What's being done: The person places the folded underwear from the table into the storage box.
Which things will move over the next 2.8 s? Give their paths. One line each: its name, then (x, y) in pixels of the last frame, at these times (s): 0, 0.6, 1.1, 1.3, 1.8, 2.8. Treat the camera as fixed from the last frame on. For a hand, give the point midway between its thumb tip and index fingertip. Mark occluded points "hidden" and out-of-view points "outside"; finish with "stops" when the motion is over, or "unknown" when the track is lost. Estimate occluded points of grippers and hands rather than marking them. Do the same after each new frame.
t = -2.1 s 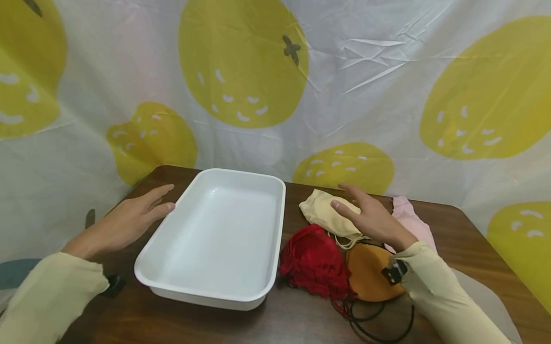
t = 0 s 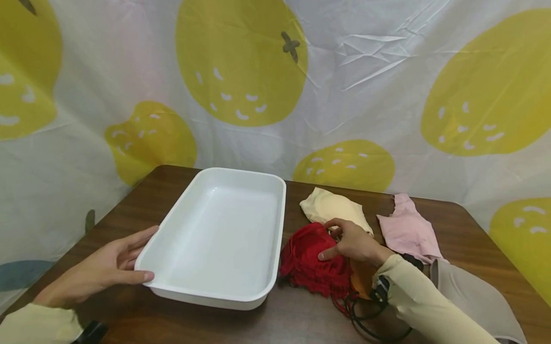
red lace bra: (315, 260) (317, 259) (318, 255) (318, 252) (317, 247) (315, 209)
right hand: (321, 239) (318, 238) (315, 235) (315, 232) (316, 225) (316, 186)

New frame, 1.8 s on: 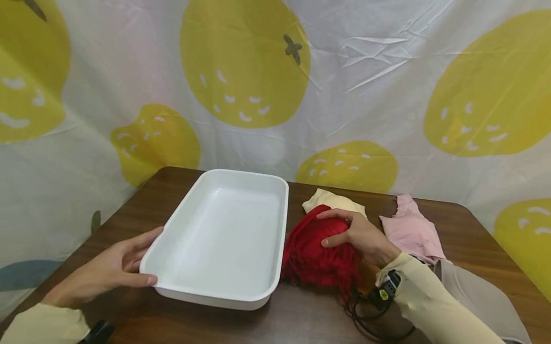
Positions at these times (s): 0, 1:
red lace bra: (319, 247) (317, 209)
right hand: (319, 226) (319, 187)

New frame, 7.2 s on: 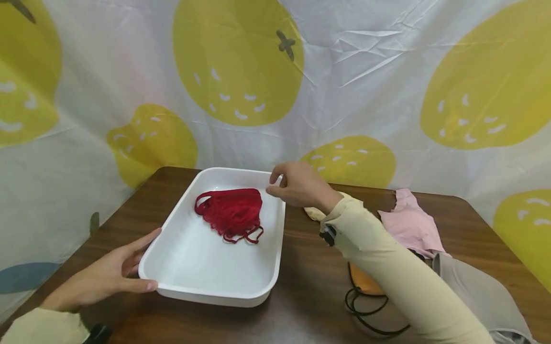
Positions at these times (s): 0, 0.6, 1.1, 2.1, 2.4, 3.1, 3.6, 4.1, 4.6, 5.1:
orange bra with black straps: (368, 277) (368, 277) (368, 277) (368, 277) (368, 277) (387, 271) (386, 271) (382, 263) (372, 245) (364, 226)
right hand: (273, 188) (317, 210) (351, 220) (374, 241) (373, 245) (372, 242) (372, 240) (370, 235) (366, 217) (359, 201)

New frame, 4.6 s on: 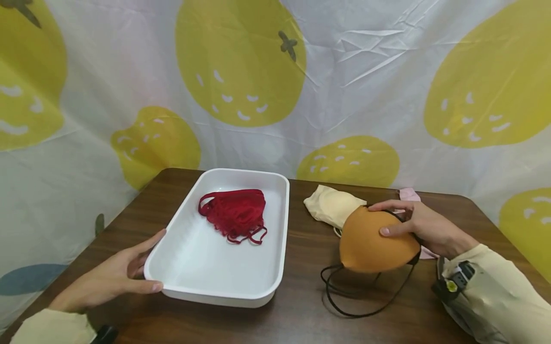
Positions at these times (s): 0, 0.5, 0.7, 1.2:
orange bra with black straps: (377, 240) (365, 222) (356, 214) (340, 201)
right hand: (370, 217) (363, 201) (358, 192) (343, 182)

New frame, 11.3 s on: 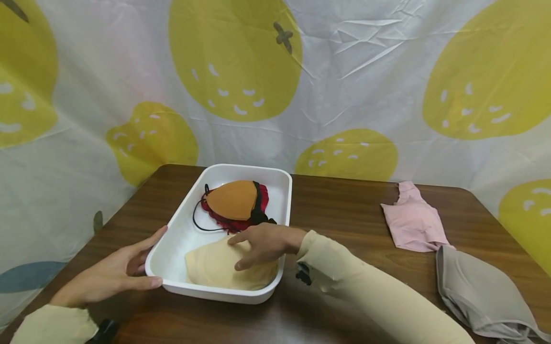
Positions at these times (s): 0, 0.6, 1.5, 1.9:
right hand: (238, 251) (262, 227) (358, 150) (391, 149)

